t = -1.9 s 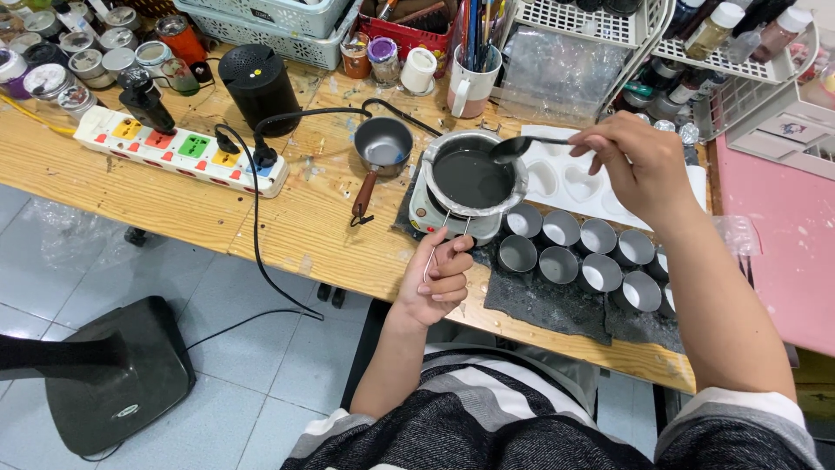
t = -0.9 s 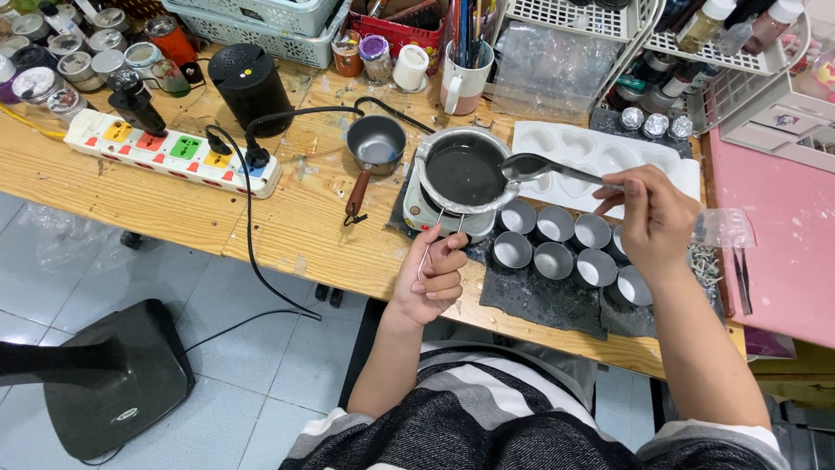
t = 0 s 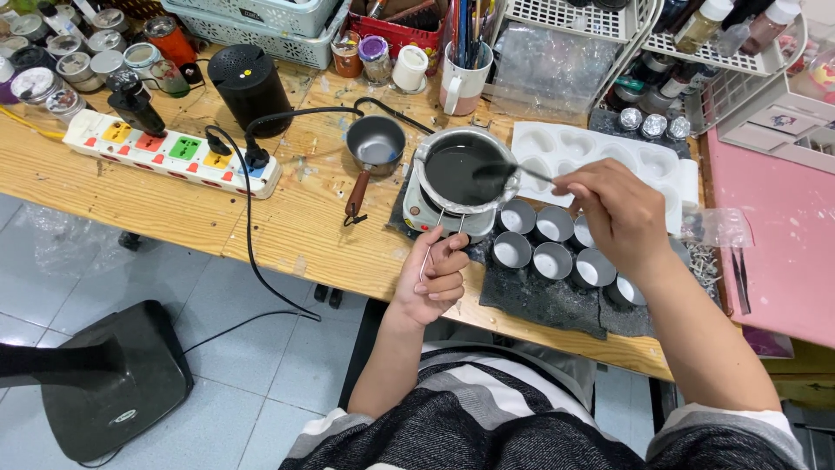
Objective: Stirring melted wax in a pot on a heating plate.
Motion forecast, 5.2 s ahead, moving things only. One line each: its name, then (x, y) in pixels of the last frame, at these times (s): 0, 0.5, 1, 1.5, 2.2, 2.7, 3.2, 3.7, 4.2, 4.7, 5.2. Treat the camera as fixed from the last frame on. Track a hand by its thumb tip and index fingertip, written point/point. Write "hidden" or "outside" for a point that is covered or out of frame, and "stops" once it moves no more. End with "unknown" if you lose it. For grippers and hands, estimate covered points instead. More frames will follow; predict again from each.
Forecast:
metal spoon: (528, 171) (519, 175) (542, 179) (553, 170) (514, 150) (501, 181) (506, 155) (502, 177) (503, 154) (497, 180) (506, 174)
left hand: (439, 228)/(445, 248) (440, 229)/(447, 248) (441, 229)/(447, 249) (441, 228)/(448, 248) (452, 232)/(476, 251) (471, 243)/(489, 245) (459, 243)/(482, 245) stops
right hand: (571, 182)/(562, 181) (540, 186)/(541, 178) (560, 190)/(564, 187) (590, 173)/(583, 173) (564, 141)/(550, 146) (526, 164)/(510, 173) (537, 160)/(530, 157) (538, 158)/(518, 166) (540, 161)/(528, 162) (540, 160)/(521, 168) (569, 156)/(547, 161)

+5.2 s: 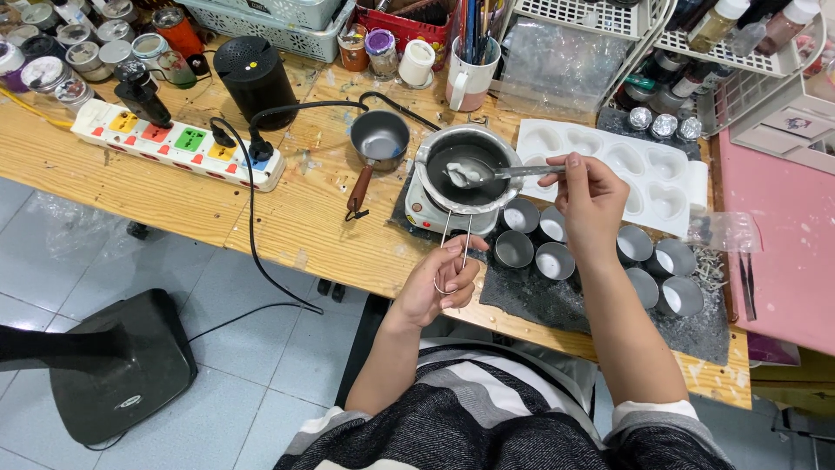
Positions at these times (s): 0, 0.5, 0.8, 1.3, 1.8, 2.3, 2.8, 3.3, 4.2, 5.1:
metal spoon: (509, 172) (503, 162) (490, 190) (488, 171) (507, 170) (505, 186) (500, 193) (491, 190) (510, 171) (519, 169)
right hand: (573, 155)/(551, 160) (541, 179)/(533, 174) (515, 189)/(508, 186) (507, 182)/(503, 174) (525, 174)/(523, 173) (524, 189)/(521, 189) (517, 197)/(513, 197) (523, 193)/(512, 194) (534, 187)/(529, 187) (564, 174)/(547, 171)

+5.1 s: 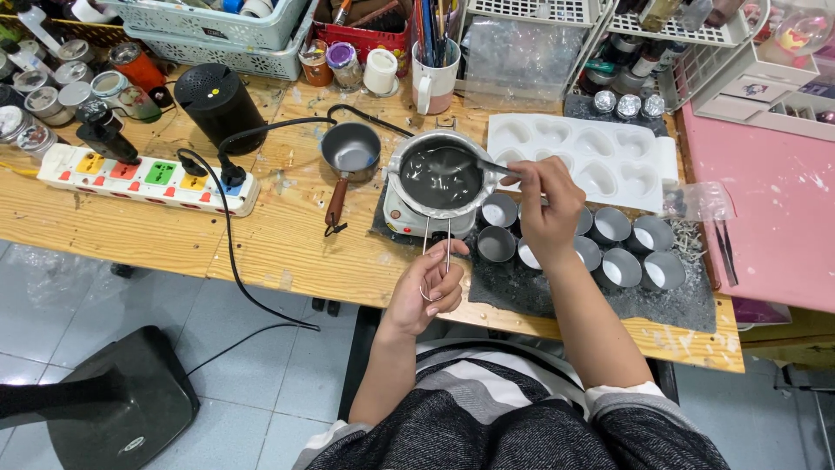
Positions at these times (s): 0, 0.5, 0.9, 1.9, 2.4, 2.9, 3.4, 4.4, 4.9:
metal spoon: (487, 164) (478, 185) (479, 174) (484, 180) (484, 161) (483, 179) (489, 160) (474, 177) (475, 173)
right hand: (530, 164)/(514, 163) (509, 169)/(494, 175) (536, 158)/(516, 164) (532, 157)/(513, 168) (528, 165)/(516, 167) (515, 162)/(499, 170) (544, 159)/(527, 160) (524, 160)/(506, 165) (535, 158)/(516, 162)

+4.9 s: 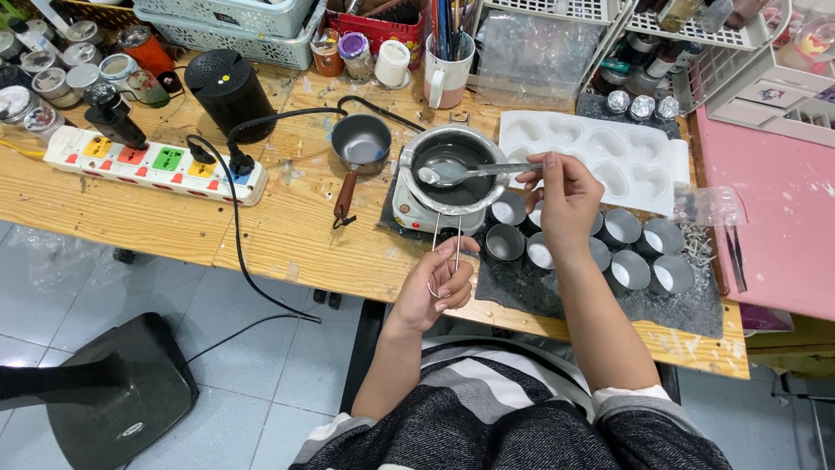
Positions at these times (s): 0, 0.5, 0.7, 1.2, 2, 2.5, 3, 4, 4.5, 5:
metal spoon: (487, 170) (479, 177) (477, 188) (481, 182) (489, 173) (496, 188) (488, 181) (485, 183) (494, 158) (502, 188)
left hand: (447, 246)/(475, 251) (448, 246)/(476, 251) (446, 246)/(475, 250) (448, 248)/(477, 254) (447, 248)/(475, 254) (448, 249)/(477, 253) (448, 249)/(476, 253) (448, 249)/(476, 254) (447, 249)/(477, 254) (465, 255)/(491, 260)
right hand: (549, 157)/(529, 160) (501, 187)/(499, 179) (504, 191)/(498, 191) (500, 190)/(499, 183) (503, 197)/(502, 190) (517, 176)/(505, 178) (538, 165)/(520, 169) (533, 166)/(516, 171) (529, 169)/(523, 164) (528, 169)/(515, 176)

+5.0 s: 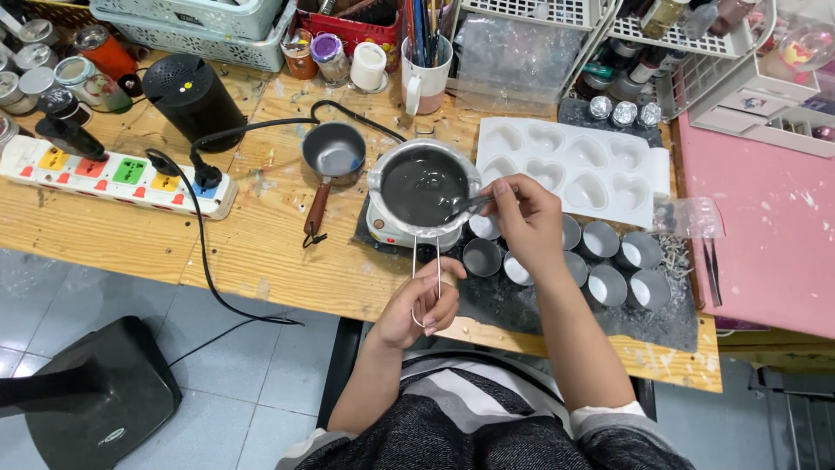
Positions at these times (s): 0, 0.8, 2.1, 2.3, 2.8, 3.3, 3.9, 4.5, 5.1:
metal spoon: (472, 204) (472, 179) (443, 178) (448, 173) (449, 173) (458, 172) (458, 183) (456, 212) (457, 216)
left hand: (434, 274)/(460, 278) (498, 271)/(512, 278) (478, 258)/(485, 282) (478, 257)/(486, 281) (476, 256)/(484, 280) (473, 248)/(488, 272) (459, 248)/(484, 266) (468, 253)/(488, 267) (466, 254)/(479, 268)
right hand: (498, 186)/(486, 191) (530, 175)/(514, 177) (495, 151)/(479, 162) (504, 145)/(487, 155) (513, 140)/(497, 149) (520, 143)/(504, 152) (517, 164)/(497, 171) (495, 218)/(485, 216) (494, 224)/(485, 222)

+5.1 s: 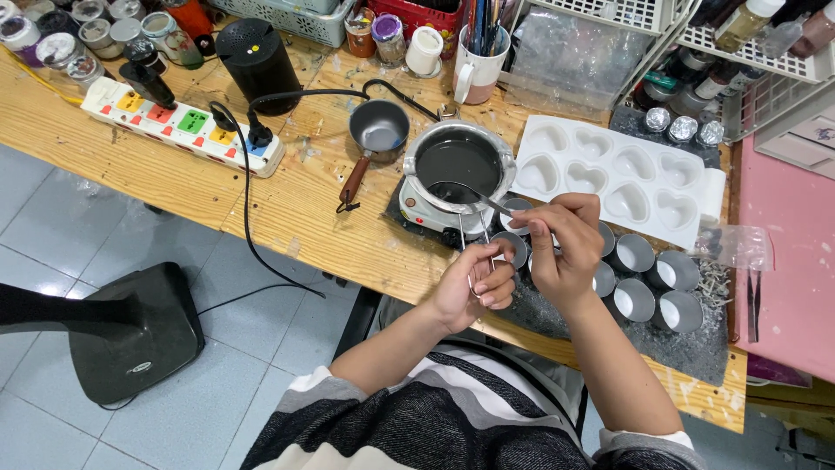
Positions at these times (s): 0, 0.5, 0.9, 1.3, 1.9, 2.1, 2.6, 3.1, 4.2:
metal spoon: (489, 202) (491, 201) (495, 192) (501, 186) (695, 248) (785, 301) (767, 284) (525, 160) (499, 166)
left hand: (493, 245)/(504, 261) (491, 245)/(504, 261) (491, 246)/(501, 263) (491, 245)/(504, 263) (478, 243)/(492, 256) (483, 244)/(494, 258) (473, 244)/(490, 252) (479, 247)/(498, 247) (480, 251)/(505, 258)
right hand: (526, 215)/(517, 213) (533, 210)/(522, 211) (555, 192)/(537, 195) (578, 170)/(555, 176) (787, 288)/(761, 281) outside/(830, 342) (823, 332)/(806, 317) (555, 176)/(548, 168) (526, 178)/(520, 176)

